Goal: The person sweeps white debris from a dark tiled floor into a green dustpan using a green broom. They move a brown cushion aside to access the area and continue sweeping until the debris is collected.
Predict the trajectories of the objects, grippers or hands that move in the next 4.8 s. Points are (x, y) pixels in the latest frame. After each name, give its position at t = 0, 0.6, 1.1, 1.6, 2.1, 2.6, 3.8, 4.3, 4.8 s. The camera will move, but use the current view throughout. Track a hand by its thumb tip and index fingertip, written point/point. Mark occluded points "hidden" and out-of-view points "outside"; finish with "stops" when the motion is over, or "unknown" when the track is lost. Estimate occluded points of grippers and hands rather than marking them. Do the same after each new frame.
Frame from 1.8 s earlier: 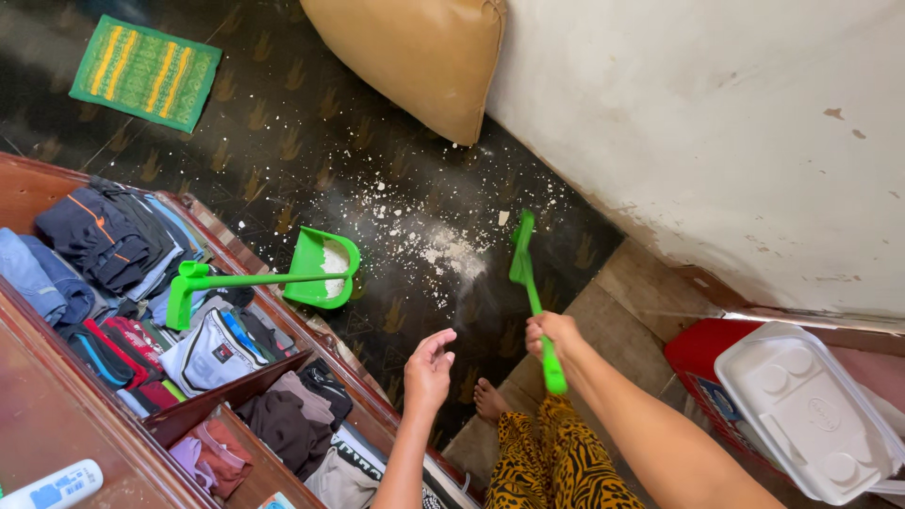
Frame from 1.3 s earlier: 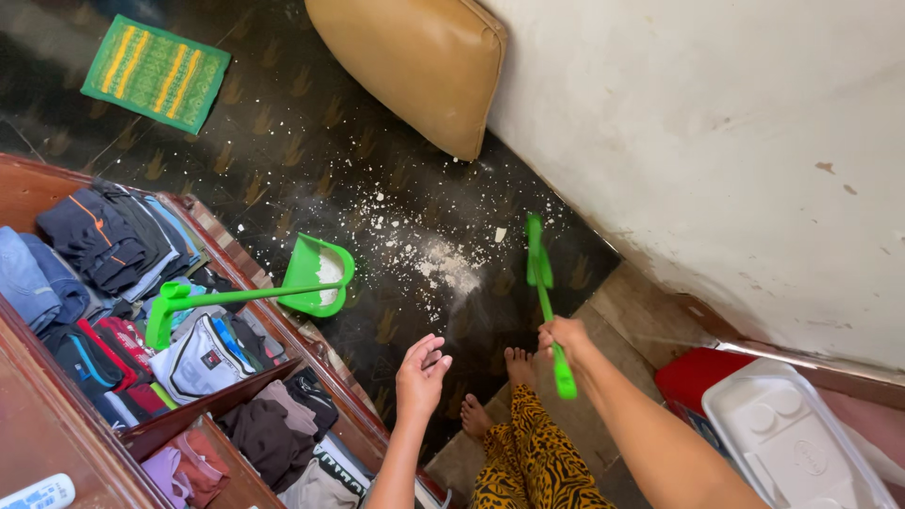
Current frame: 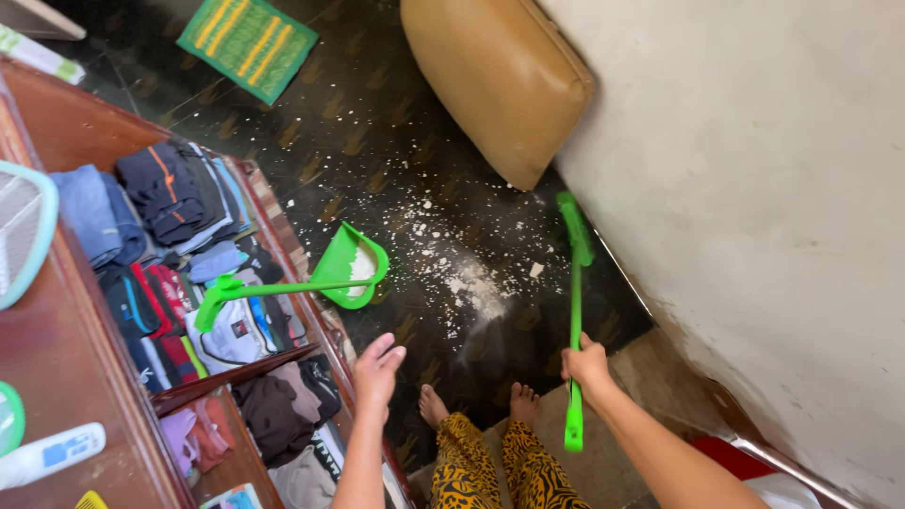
green broom: (575, 304) (489, 322) (454, 299) (378, 294) (330, 277) (400, 235) (453, 287) (492, 313) (418, 317)
green long-handled dustpan: (346, 270) (322, 246) (271, 196) (188, 155) (153, 119) (155, 117) (263, 195) (292, 222) (222, 205)
left hand: (401, 351)/(390, 336) (299, 255)/(273, 250) (236, 228)/(239, 227) (182, 253)/(191, 247) (128, 254)/(147, 249) (128, 258)/(141, 256) (222, 336)/(231, 333) (251, 355)/(258, 351) (180, 347)/(189, 344)
right hand: (564, 354)/(566, 344) (523, 372)/(517, 359) (485, 324)/(483, 315) (414, 301)/(409, 302) (361, 291)/(357, 284) (425, 269)/(423, 267) (482, 320)/(480, 307) (530, 333)/(522, 325) (453, 336)/(451, 331)

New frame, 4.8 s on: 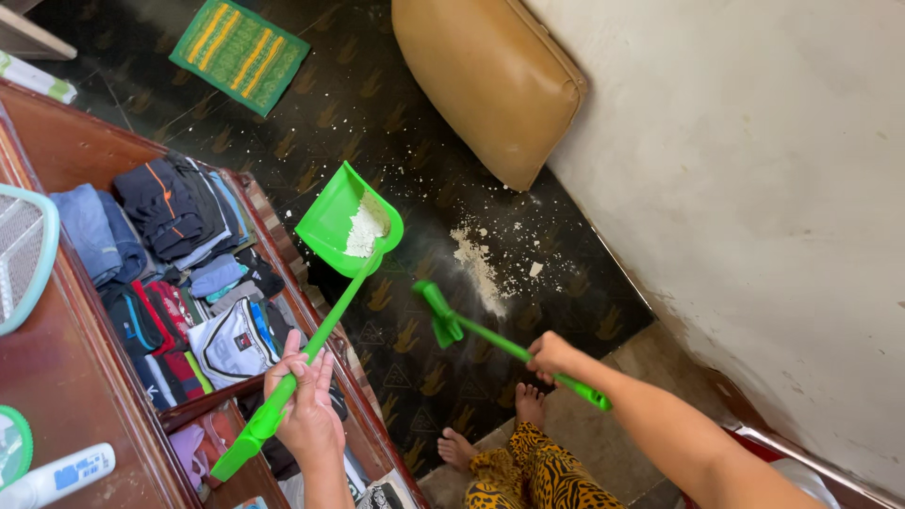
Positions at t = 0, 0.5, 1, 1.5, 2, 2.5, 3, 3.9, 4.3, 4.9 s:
green broom: (495, 339) (405, 310) (450, 270) (491, 255) (499, 294) (505, 344) (625, 323) (619, 312) (619, 341) (610, 361)
green long-handled dustpan: (351, 225) (303, 177) (295, 164) (319, 156) (386, 198) (429, 206) (471, 236) (509, 251) (506, 252) (498, 250)
left hand: (297, 363)/(302, 360) (224, 291)/(228, 289) (196, 249)/(202, 250) (237, 232)/(243, 234) (290, 229)/(293, 229) (327, 238)/(327, 233) (385, 256)/(386, 257) (471, 251)/(467, 264) (488, 237)/(492, 249) (496, 235)/(504, 238)
right hand: (532, 363)/(528, 357) (438, 336)/(432, 330) (471, 296)/(467, 295) (515, 278)/(513, 285) (522, 324)/(519, 326) (527, 378)/(523, 373) (650, 383)/(647, 355) (626, 389)/(626, 371) (622, 411)/(629, 384) (604, 410)/(610, 394)

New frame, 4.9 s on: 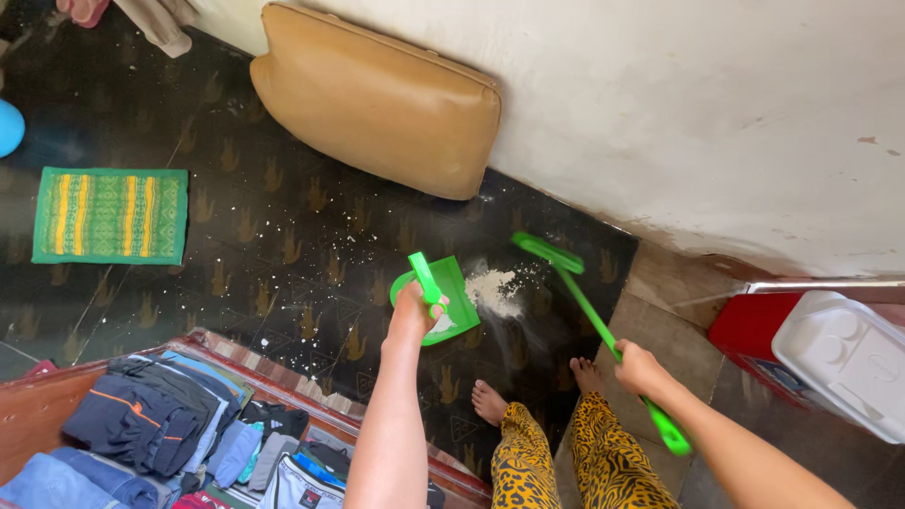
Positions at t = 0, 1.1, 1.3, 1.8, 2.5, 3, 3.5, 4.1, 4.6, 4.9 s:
green broom: (594, 320) (509, 328) (513, 319) (521, 302) (478, 322) (553, 334) (468, 314) (487, 303) (504, 288) (532, 309)
green long-handled dustpan: (440, 298) (433, 287) (431, 285) (428, 289) (420, 298) (399, 296) (409, 292) (412, 293) (388, 271) (328, 250)
left hand: (429, 286)/(438, 284) (420, 288)/(431, 287) (421, 288)/(429, 288) (410, 292)/(418, 292) (391, 301)/(404, 304) (354, 312)/(361, 319) (373, 302)/(385, 302) (366, 310)/(375, 305) (316, 378)/(306, 378) (273, 310)/(265, 306)
right hand: (618, 367)/(613, 347) (530, 365)/(527, 348) (528, 357)/(527, 338) (527, 338)/(529, 322) (500, 352)/(498, 339) (556, 359)/(558, 366) (484, 339)/(485, 337) (518, 336)/(511, 324) (537, 318)/(532, 304) (579, 345)/(570, 331)

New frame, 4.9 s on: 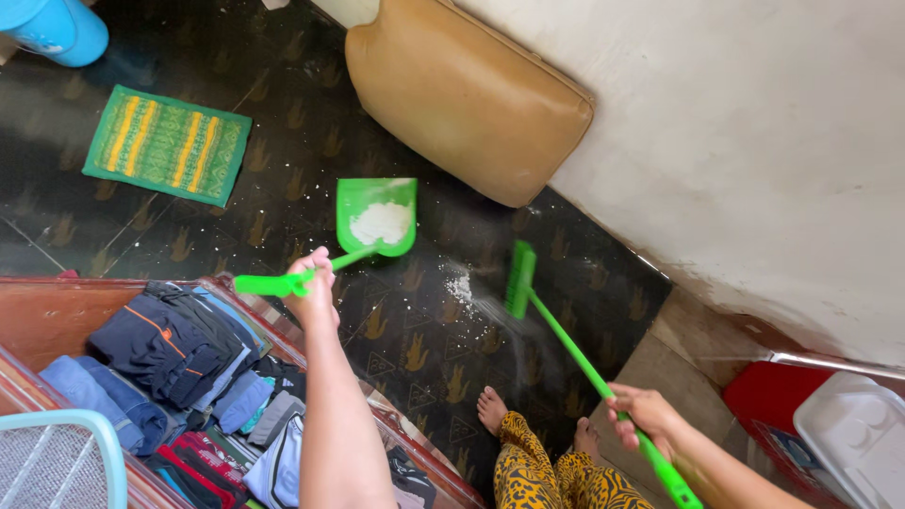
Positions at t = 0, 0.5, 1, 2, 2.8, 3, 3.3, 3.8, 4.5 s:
green broom: (573, 349) (553, 366) (560, 380) (630, 405) outside (717, 449) (711, 486) (748, 452) (759, 422)
green long-handled dustpan: (376, 221) (355, 230) outside stops
left hand: (329, 266)/(323, 261) (311, 212)/(299, 204) (379, 285)/(354, 273) (494, 465)/(494, 448) outside outside outside outside outside
right hand: (613, 402)/(604, 384) (553, 384)/(557, 388) (545, 394)/(550, 397) (676, 461)/(658, 431) outside (769, 466)/(760, 463) outside/(765, 497) (827, 485)/(803, 459) (809, 435)/(783, 417)

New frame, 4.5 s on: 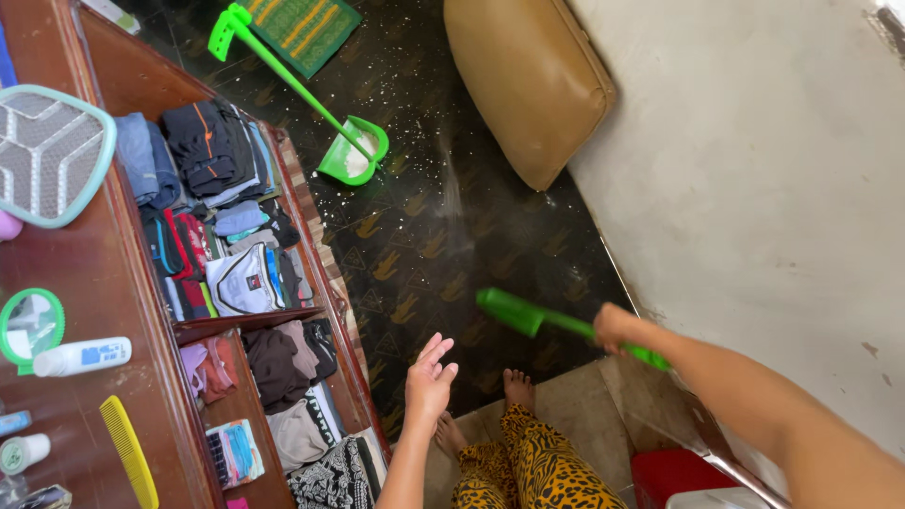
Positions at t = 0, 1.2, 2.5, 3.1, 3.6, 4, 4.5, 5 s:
green broom: (566, 322) (579, 396) (588, 386) (589, 399) (541, 293) (515, 278) (436, 249) (413, 234)
left hand: (454, 365)/(450, 340) (460, 337)/(457, 311) (442, 288)/(449, 266) (437, 284)/(445, 263) (432, 286)/(438, 264) (432, 296)/(437, 274) (378, 278)/(376, 259) (374, 297)/(361, 285)
right hand: (595, 339)/(588, 328) (552, 382)/(555, 383) (558, 372)/(562, 375) (563, 405)/(573, 406) (523, 334)/(525, 323) (506, 313)/(507, 312) (441, 278)/(447, 284) (448, 270)/(450, 276)

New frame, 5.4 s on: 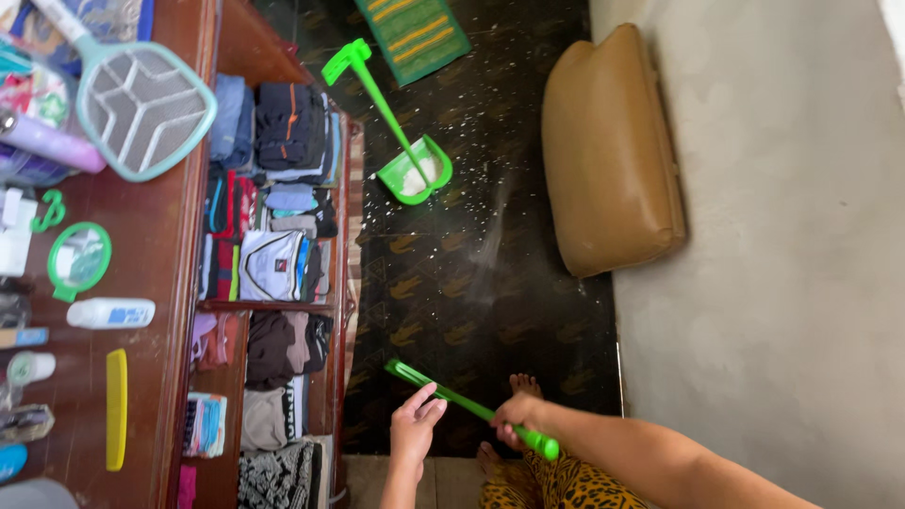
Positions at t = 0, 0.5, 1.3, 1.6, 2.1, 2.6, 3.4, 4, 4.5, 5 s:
green broom: (467, 404) (487, 378) (510, 373) (495, 406) (419, 421) (473, 383) (458, 332) (417, 275) (414, 215) (419, 224)
brown cushion: (611, 156) (611, 156) (611, 156) (611, 156) (611, 156) (611, 156) (611, 156) (611, 156) (529, 144) (520, 120)
left hand: (442, 403)/(432, 385) (435, 437)/(429, 416) (439, 443)/(436, 420) (432, 438)/(429, 420) (434, 439)/(430, 421) (412, 416)/(406, 397) (410, 322)/(407, 311) (464, 286)/(472, 266) (440, 210)/(446, 208) (436, 217)/(443, 219)
right hand: (492, 421)/(491, 424) (505, 423)/(503, 417) (522, 401)/(520, 400) (524, 429)/(522, 425) (458, 460)/(457, 461) (489, 422)/(490, 416) (484, 335)/(488, 341) (459, 266)/(470, 289) (563, 221)/(616, 203) (543, 216)/(577, 212)

